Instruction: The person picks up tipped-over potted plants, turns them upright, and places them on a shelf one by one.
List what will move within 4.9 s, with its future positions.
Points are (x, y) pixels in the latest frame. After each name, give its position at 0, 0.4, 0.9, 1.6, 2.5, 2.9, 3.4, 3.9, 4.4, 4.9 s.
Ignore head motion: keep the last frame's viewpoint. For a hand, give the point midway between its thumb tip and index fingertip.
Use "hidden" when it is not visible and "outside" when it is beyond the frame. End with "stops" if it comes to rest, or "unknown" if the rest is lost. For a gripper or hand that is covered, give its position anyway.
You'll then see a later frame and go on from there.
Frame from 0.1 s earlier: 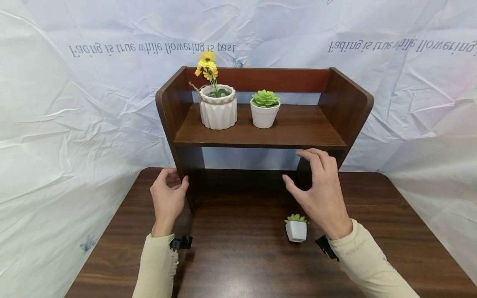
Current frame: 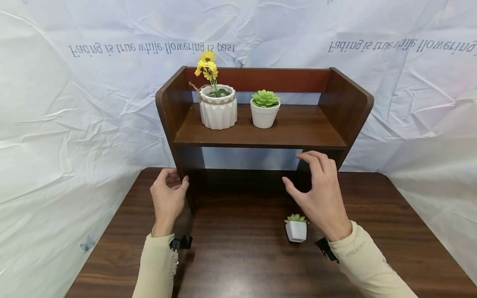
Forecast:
right hand: (295, 169) (296, 178) (296, 190) (293, 208) (294, 219) (294, 222) (295, 223) (295, 224) (296, 221) (297, 216)

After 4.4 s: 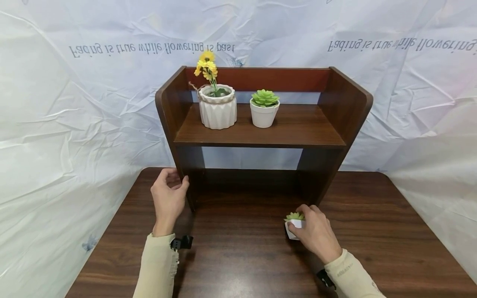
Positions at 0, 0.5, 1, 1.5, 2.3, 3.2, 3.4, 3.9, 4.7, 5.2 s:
pale green succulent in white faceted pot: (295, 226) (296, 221) (296, 219) (297, 211) (300, 203) (307, 189) (308, 186) (311, 176) (316, 160) (319, 146)
right hand: (296, 221) (297, 215) (297, 213) (299, 206) (301, 199) (310, 184) (310, 182) (314, 171) (320, 153) (325, 138)

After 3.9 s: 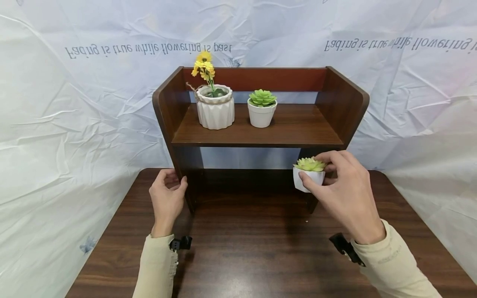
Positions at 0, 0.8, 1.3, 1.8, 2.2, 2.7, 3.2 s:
pale green succulent in white faceted pot: (309, 175) (313, 159) (317, 145) (313, 134) (311, 126) (307, 120) (304, 114)
right hand: (311, 171) (317, 152) (322, 137) (318, 124) (315, 117) (309, 113) (306, 109)

